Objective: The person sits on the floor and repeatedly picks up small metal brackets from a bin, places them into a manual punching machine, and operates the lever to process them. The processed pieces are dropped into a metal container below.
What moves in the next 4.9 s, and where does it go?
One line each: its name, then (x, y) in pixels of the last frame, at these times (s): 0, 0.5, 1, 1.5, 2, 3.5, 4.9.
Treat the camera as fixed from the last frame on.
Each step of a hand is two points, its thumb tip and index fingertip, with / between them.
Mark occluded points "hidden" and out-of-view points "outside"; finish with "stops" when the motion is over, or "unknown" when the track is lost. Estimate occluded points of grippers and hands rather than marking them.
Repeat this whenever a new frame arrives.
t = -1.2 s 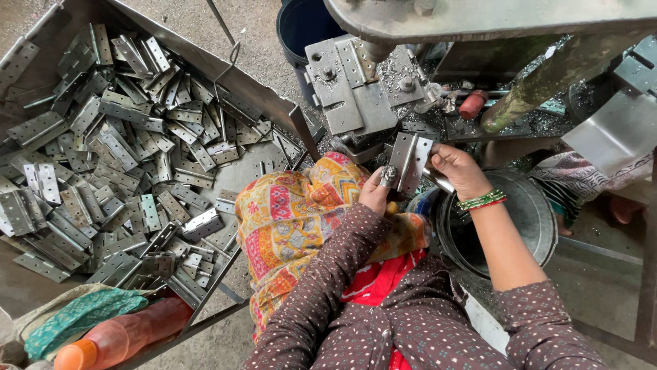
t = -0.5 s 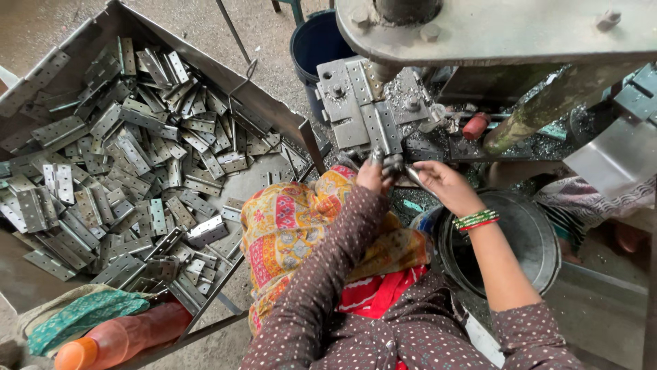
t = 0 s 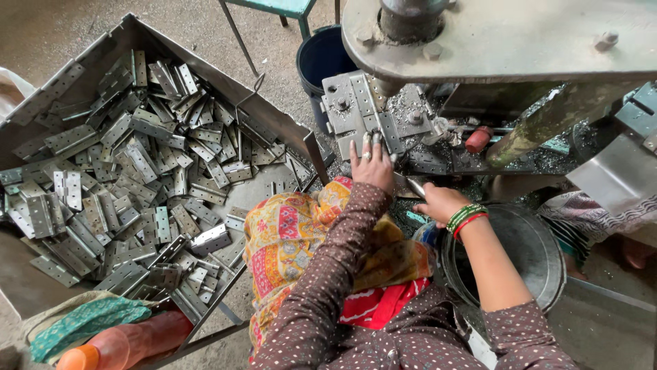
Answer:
perforated steel hinge: (382, 134) (379, 124) (377, 118) (372, 108) (368, 97) (369, 127) (381, 124)
perforated steel hinge: (368, 92) (365, 86) (365, 81) (362, 73) hidden hidden hidden
steel lever handle: (417, 188) (415, 203) (419, 195) (419, 193) (420, 195) (422, 195) (420, 209)
left hand: (389, 160)/(382, 146) (383, 157)/(380, 147) (380, 144)/(379, 139) (376, 136)/(375, 129) (379, 135)/(375, 135) (376, 139)/(373, 119) (391, 146)/(383, 137)
right hand: (414, 208)/(429, 199) (415, 217)/(427, 210) (416, 213)/(431, 208) (419, 209)/(434, 205) (418, 211)/(433, 207) (419, 209)/(438, 206) (415, 217)/(428, 216)

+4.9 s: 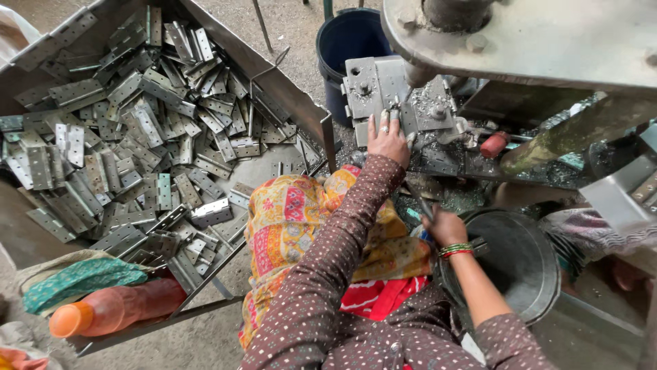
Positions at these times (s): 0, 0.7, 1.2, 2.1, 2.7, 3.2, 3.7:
perforated steel hinge: (398, 116) (396, 105) (393, 91) (393, 81) stops
perforated steel hinge: (241, 196) (241, 196) (241, 196) (241, 196) (250, 184) (246, 147) (395, 128)
steel lever handle: (424, 207) (424, 203) (423, 204) (441, 183) (445, 182) (434, 185) (429, 190)
left hand: (405, 140)/(398, 130) (403, 135)/(397, 135) (403, 134)/(396, 133) (276, 148)/(264, 135) (258, 180)/(244, 169) (251, 149)/(246, 145) (392, 144)/(371, 123)
right hand: (418, 215)/(431, 215) (419, 212)/(432, 212) (418, 216)/(433, 217) (440, 200)/(463, 206) (443, 199)/(464, 205) (432, 200)/(452, 200) (423, 202)/(442, 201)

